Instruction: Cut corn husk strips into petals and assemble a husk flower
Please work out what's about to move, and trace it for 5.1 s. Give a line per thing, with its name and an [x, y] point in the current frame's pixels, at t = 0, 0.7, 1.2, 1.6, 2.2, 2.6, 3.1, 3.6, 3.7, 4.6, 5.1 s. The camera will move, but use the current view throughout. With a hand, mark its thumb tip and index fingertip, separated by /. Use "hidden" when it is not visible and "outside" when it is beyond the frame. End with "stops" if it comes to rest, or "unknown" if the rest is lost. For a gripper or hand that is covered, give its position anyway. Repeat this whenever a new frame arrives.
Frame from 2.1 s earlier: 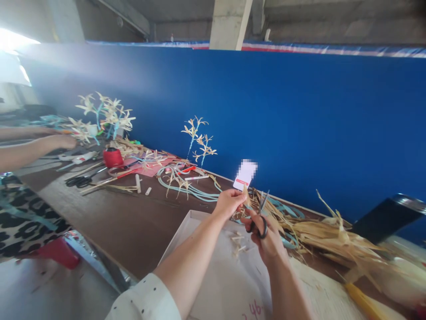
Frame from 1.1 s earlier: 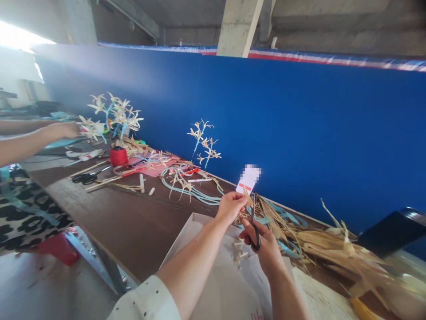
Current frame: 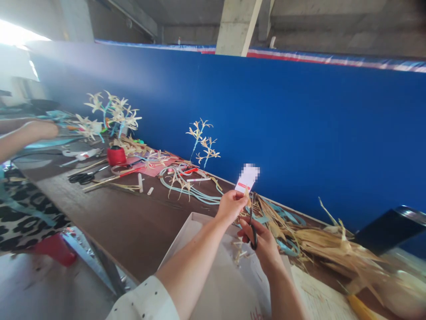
wide corn husk piece: [246, 195] [247, 194] [247, 195] [249, 196] [250, 198] [250, 198] [253, 201] [253, 201] [252, 201] [252, 205] [252, 205]
left hand: [248, 198]/[246, 200] [249, 198]/[247, 200] [248, 197]/[246, 200] [249, 200]/[248, 202] [251, 202]/[249, 203] [251, 201]/[249, 203] [254, 205]/[252, 206] [253, 202]/[251, 206] stops

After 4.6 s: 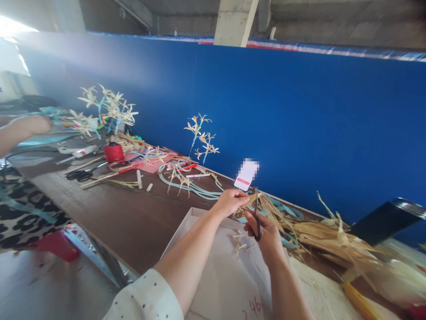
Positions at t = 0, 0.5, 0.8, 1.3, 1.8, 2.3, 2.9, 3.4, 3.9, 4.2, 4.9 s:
wide corn husk piece: [251, 199] [251, 199] [250, 199] [250, 199] [251, 198] [252, 201] [253, 201] [244, 191] [249, 192] stops
right hand: [248, 214]/[245, 212] [249, 214]/[245, 212] [248, 214]/[244, 212] [247, 214]/[244, 212] [247, 214]/[244, 212] [249, 214]/[246, 211] [250, 215]/[247, 212] [243, 215]/[239, 214] [241, 215]/[237, 213] [242, 215]/[238, 213] [243, 215]/[239, 221]

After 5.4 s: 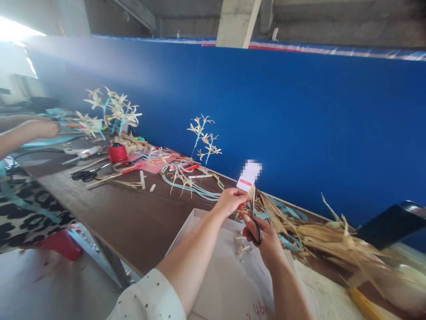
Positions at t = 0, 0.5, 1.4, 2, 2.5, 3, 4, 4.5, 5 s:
right hand: [246, 217]/[243, 225] [246, 217]/[243, 224] [244, 217]/[241, 215] stops

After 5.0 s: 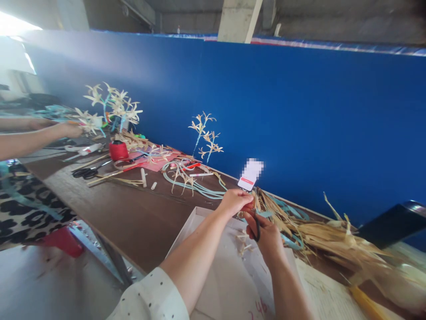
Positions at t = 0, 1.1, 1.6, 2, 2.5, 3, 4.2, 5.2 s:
black-handled scissors: [256, 220] [253, 220] [246, 219] [289, 222] [269, 222] [272, 228] [277, 217] [279, 213]
wide corn husk piece: [253, 197] [252, 197] [249, 197] [241, 194] hidden hidden hidden hidden
left hand: [255, 196]/[254, 199] [253, 197]/[251, 197] [251, 198]/[249, 198] [241, 195]/[241, 198] [240, 209]/[242, 207] [247, 223]/[250, 225] [257, 210]/[256, 212] [266, 212]/[260, 213]
right hand: [246, 213]/[243, 213] [244, 214]/[241, 216] [238, 212]/[235, 215] [276, 210]/[275, 213] [264, 223]/[264, 219] [269, 231]/[267, 231] [269, 217]/[269, 217] [267, 209]/[271, 203]

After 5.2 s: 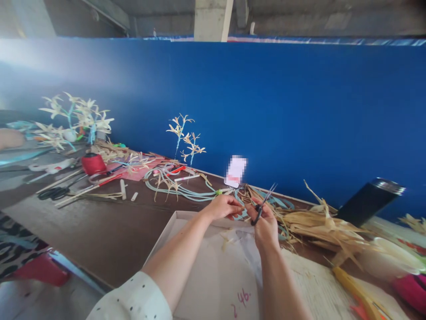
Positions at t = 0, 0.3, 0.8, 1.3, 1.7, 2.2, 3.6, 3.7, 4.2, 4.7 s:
black-handled scissors: [261, 207] [263, 208] [266, 208] [264, 208] [261, 209] [262, 208] [265, 208] [264, 208] [244, 213] [240, 217]
narrow corn husk strip: [244, 207] [244, 208] [243, 202] [247, 207] [246, 204] [245, 201] [249, 203] [249, 203] [235, 192] [233, 194]
left hand: [247, 209]/[243, 210] [246, 210]/[242, 211] [241, 204]/[244, 203] [249, 208]/[253, 209] [246, 201]/[247, 201] [243, 199]/[244, 200] [250, 202]/[247, 204] [250, 201]/[247, 204] [235, 191]/[234, 192] [232, 195]/[231, 195]
right hand: [249, 205]/[253, 198] [252, 204]/[255, 198] [254, 203]/[258, 198] [253, 204]/[254, 199] [251, 203]/[253, 197] [249, 203]/[253, 197] [252, 203]/[257, 196] [253, 202]/[257, 196] [238, 209]/[232, 208] [231, 214]/[227, 209]

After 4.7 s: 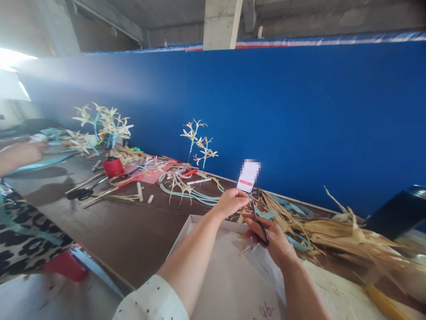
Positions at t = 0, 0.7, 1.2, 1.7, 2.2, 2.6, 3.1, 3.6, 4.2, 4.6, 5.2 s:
black-handled scissors: [258, 224] [258, 224] [257, 224] [257, 224] [257, 223] [257, 223] [266, 217] [260, 218] [255, 220] stops
right hand: [249, 220]/[243, 215] [248, 220]/[243, 217] [248, 220]/[242, 217] [248, 221]/[243, 216] [248, 220]/[242, 216] [247, 220]/[242, 216] [256, 213]/[252, 209] [251, 215]/[247, 210] [247, 217]/[243, 213] stops

